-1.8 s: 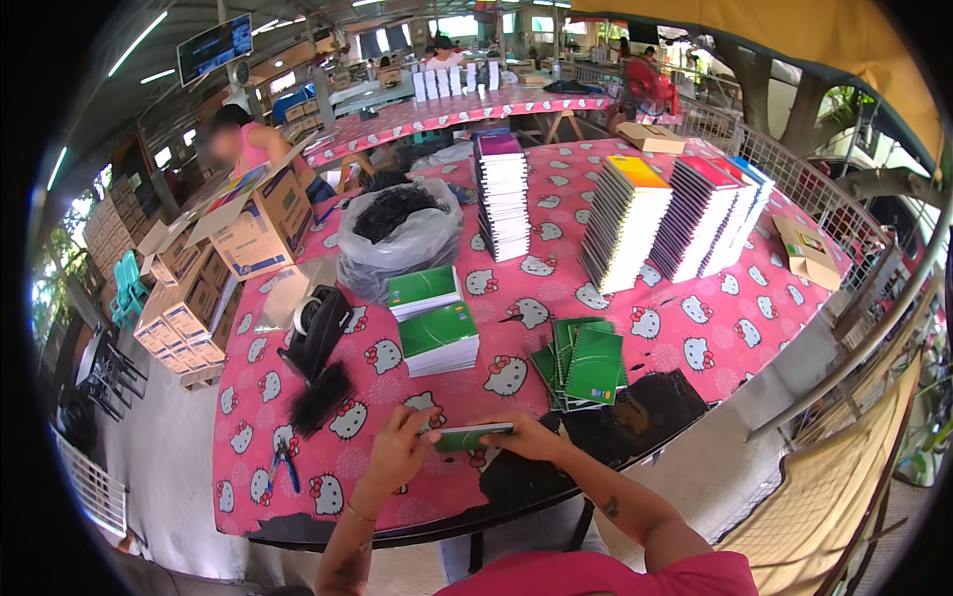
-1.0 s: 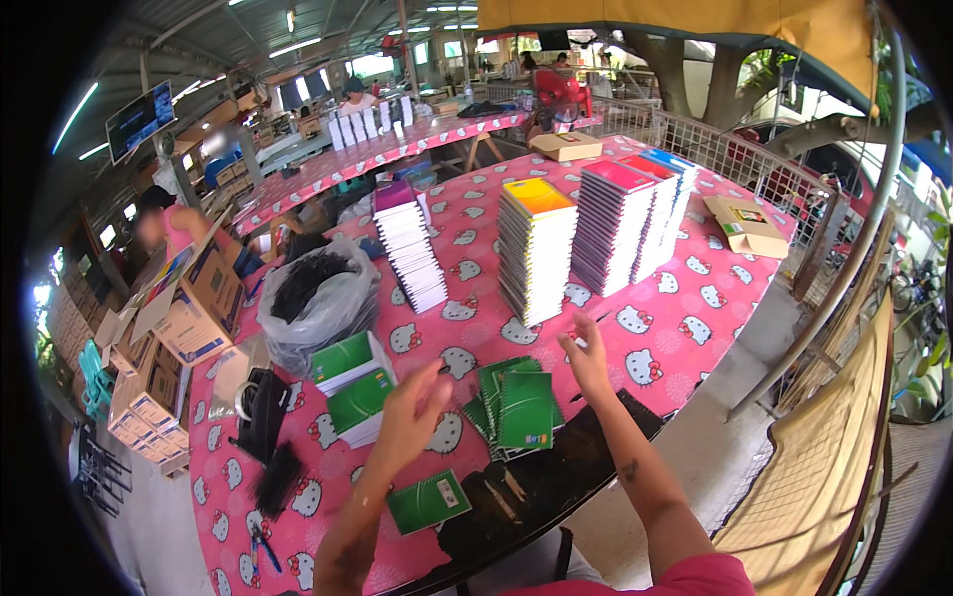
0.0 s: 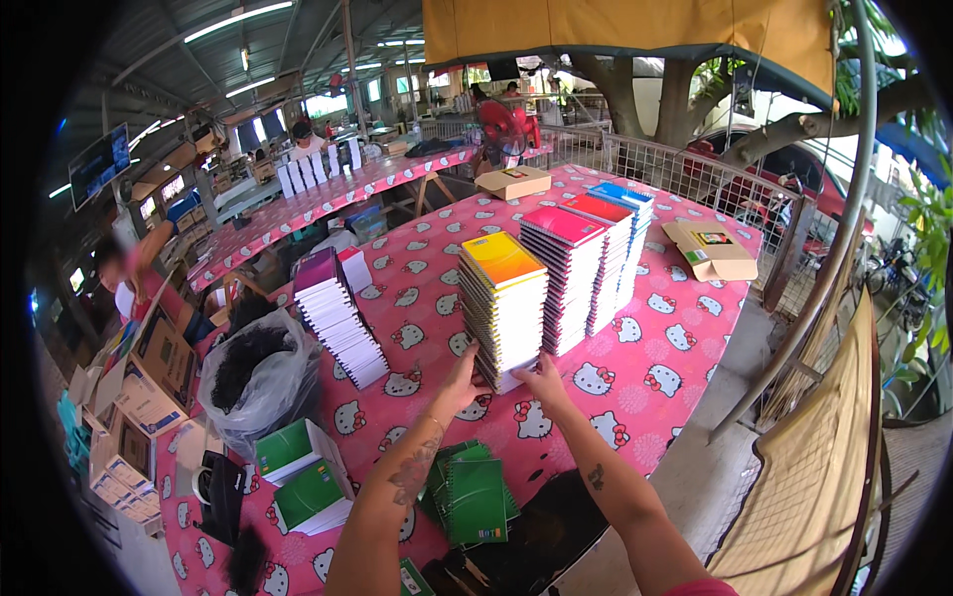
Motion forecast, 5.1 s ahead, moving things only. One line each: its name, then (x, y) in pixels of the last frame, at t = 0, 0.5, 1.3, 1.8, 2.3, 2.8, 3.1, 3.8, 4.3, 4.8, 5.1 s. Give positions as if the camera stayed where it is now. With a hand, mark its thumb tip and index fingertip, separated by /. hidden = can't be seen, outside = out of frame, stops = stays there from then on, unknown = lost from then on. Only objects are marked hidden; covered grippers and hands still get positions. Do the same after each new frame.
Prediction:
tall stack of yellow notebooks: (505, 310) (541, 298) (532, 304) stops
pile of green spiral notebooks: (469, 496) (469, 496) (475, 487) (479, 499) (577, 552) (582, 555) (570, 547) (538, 500) (513, 468) (513, 457) (498, 483)
left hand: (475, 341)/(490, 350) (500, 330)/(501, 342) (469, 513)/(437, 480) (472, 510)/(466, 478) (557, 584)/(563, 508) (553, 579)/(571, 507) (547, 575)/(551, 503) (528, 488)/(514, 474) (490, 452)/(489, 462) (501, 450)/(484, 451) (407, 576)/(378, 539)
right hand: (514, 373)/(527, 351) (551, 358)/(572, 348) (476, 446)/(503, 415) (484, 496)/(509, 459) (551, 586)/(624, 528) (559, 585)/(645, 525) outside/(645, 519) (537, 482)/(538, 467) (522, 424)/(519, 431) (515, 435)/(509, 435) (487, 520)/(478, 482)

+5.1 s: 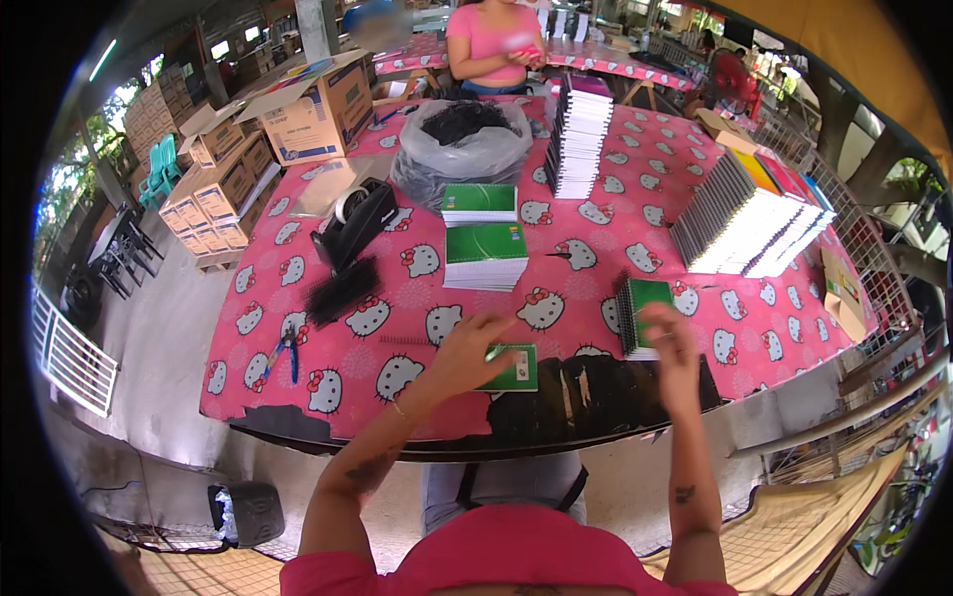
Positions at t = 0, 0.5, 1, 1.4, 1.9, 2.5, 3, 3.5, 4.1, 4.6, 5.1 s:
small green notebook: (506, 368) (523, 369) (509, 362) (511, 370) (507, 370) (494, 374) (484, 370) (490, 359) (473, 366) (503, 377) (502, 381)
black spiral coil: (407, 341) (407, 341) (438, 345) (463, 349) (495, 352) (492, 358) (485, 352) (484, 343) (471, 354) (507, 365) (508, 369)
left hand: (521, 363)/(516, 317) (512, 398)/(516, 347) (481, 363)/(476, 347) (496, 373)/(480, 322) (497, 371)/(464, 315) (484, 361)/(470, 324) (497, 413)/(476, 358) (514, 407)/(489, 347) (517, 408)/(505, 361) (503, 373)/(500, 357) (497, 383)/(496, 368)
right hand: (648, 334)/(652, 303) (532, 371)/(532, 338) (522, 374)/(517, 354) (518, 370)/(514, 356) (511, 372)/(506, 356) (494, 379)/(488, 367) (496, 378)/(492, 367) (498, 375)/(491, 356) (495, 379)/(489, 354) (528, 372)/(526, 365) (521, 362)/(527, 357)

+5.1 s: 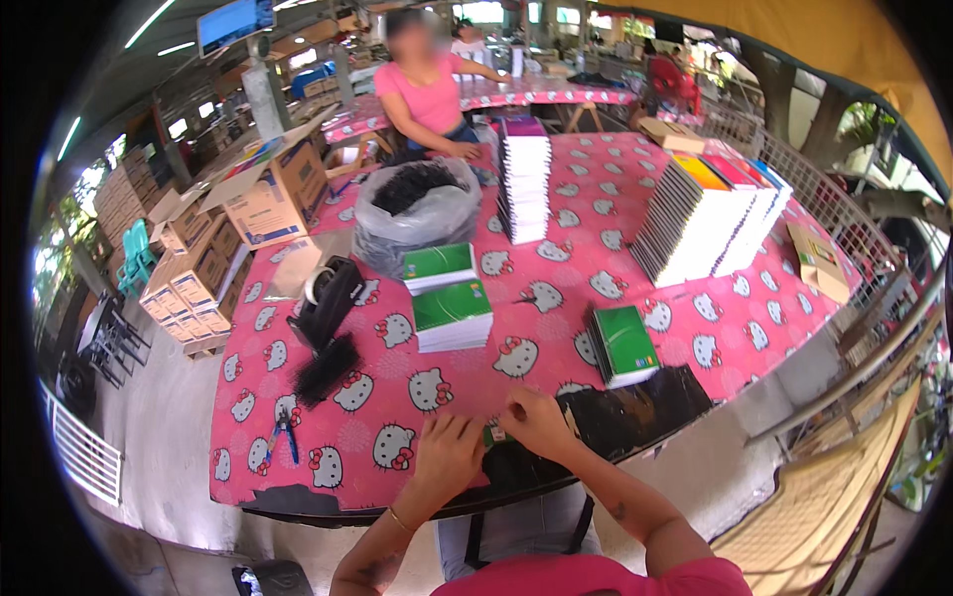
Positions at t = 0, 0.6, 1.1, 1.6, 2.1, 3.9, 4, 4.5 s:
small green notebook: (490, 434) (632, 336) stops
small green notebook: (450, 304) (450, 304) (450, 304) (447, 302) (479, 388) (479, 404) (480, 404) (478, 411)
left hand: (483, 437)/(479, 423) (480, 366)/(478, 348) (470, 309)/(462, 293) (469, 329)/(463, 309) (473, 387)/(475, 376) (436, 406)/(433, 396) (434, 404)/(432, 392) (448, 412)/(445, 393)
right hand: (503, 413)/(508, 407) (655, 351)/(662, 321) (808, 306)/(816, 299) (862, 287)/(864, 283) (521, 393)/(528, 356) (500, 412)/(493, 398) stops

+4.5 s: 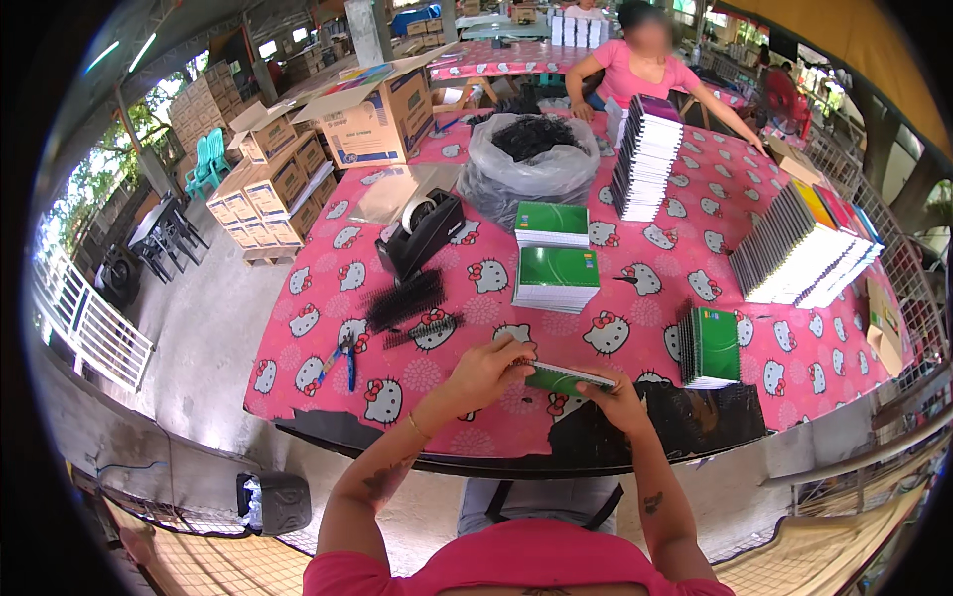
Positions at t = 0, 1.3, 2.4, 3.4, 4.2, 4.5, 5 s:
small green notebook: (569, 380) (582, 373) (583, 384) (599, 377) (572, 372) (582, 376) (593, 385)
black spiral coil: (515, 358) (573, 359) (577, 367) (597, 371) (572, 366) (589, 375) (594, 377)
left hand: (529, 372)/(532, 352) (578, 384)/(555, 329) (587, 411)/(574, 356) (584, 390)/(589, 349) (599, 383)/(604, 368) (595, 382)/(596, 369) (593, 385)/(594, 370)
right hand: (578, 387)/(572, 372) (581, 382)/(576, 368) (585, 382)/(580, 377) (582, 381)/(578, 367) (579, 387)/(577, 370) (578, 389)/(577, 372) (608, 389)/(604, 371)

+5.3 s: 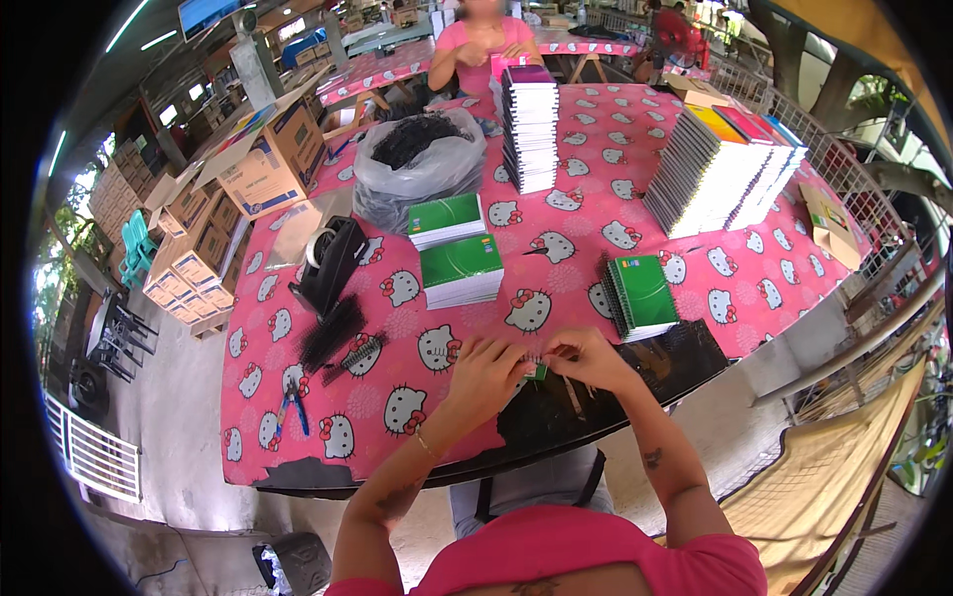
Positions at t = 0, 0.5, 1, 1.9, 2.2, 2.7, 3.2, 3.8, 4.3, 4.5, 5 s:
small green notebook: (530, 368) (582, 332) (645, 293) stops
small green notebook: (460, 259) (460, 259) (460, 259) (485, 296) (526, 354) (520, 358) (521, 356) (521, 356) (522, 365) (531, 355) (543, 346)
black spiral coil: hidden hidden hidden hidden (342, 364) (382, 329) (417, 338) (459, 350) (464, 338) (468, 324) (525, 326)
left hand: (530, 365)/(523, 353) (565, 328)/(581, 318) (618, 316)/(633, 305) (478, 319)/(483, 298) (433, 344)/(424, 327) (407, 344)/(405, 330) (430, 348)/(429, 333) (463, 354)/(462, 344) (493, 365)/(481, 325) (516, 389)/(487, 339) (532, 379)/(502, 324)
right hand: (547, 360)/(547, 353) (581, 366)/(588, 307) (656, 335)/(670, 291) (561, 355)/(573, 307) (546, 359)/(547, 340) (534, 364)/(526, 351) (533, 364)/(525, 347) (533, 364)/(524, 348) (538, 366)/(531, 354) (543, 359)/(539, 346) (550, 355)/(546, 342)

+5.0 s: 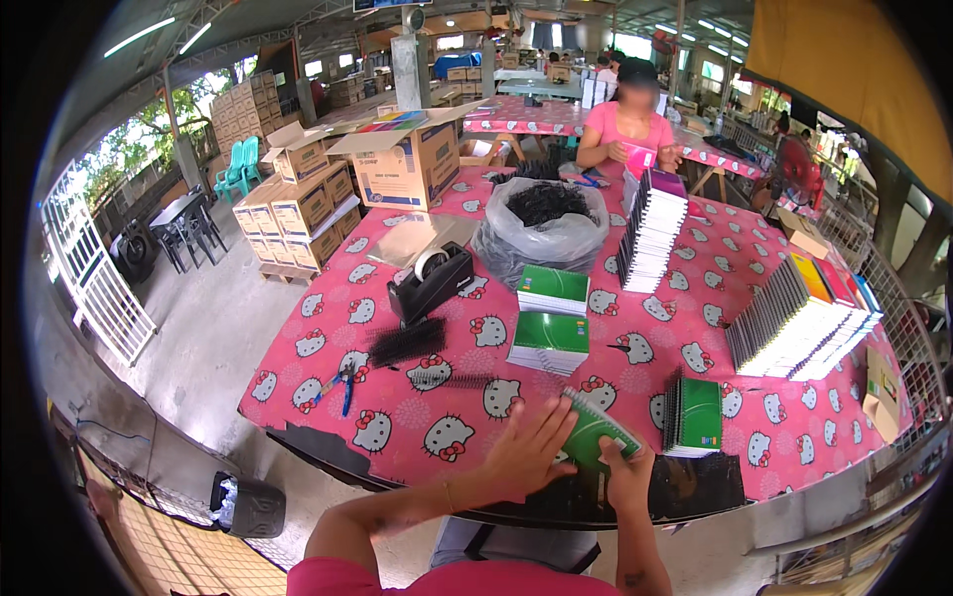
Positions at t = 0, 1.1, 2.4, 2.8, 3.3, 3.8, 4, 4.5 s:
small green notebook: (597, 432) (569, 429) (576, 440) (587, 449) (704, 410) stops
black spiral coil: (593, 410) (576, 417) (585, 432) (600, 435) hidden hidden hidden hidden
left hand: (575, 457)/(571, 401) (585, 483)/(586, 425) (577, 437)/(580, 425) (586, 443)/(589, 429) (588, 414)/(599, 406) (554, 395)/(561, 387) (547, 401)/(554, 394) (543, 365)/(547, 350)
right hand: (600, 442)/(600, 430) (577, 446)/(574, 431) (598, 442)/(598, 433) (612, 434)/(621, 424) (715, 414)/(732, 392) outside (753, 590)/(719, 503) outside

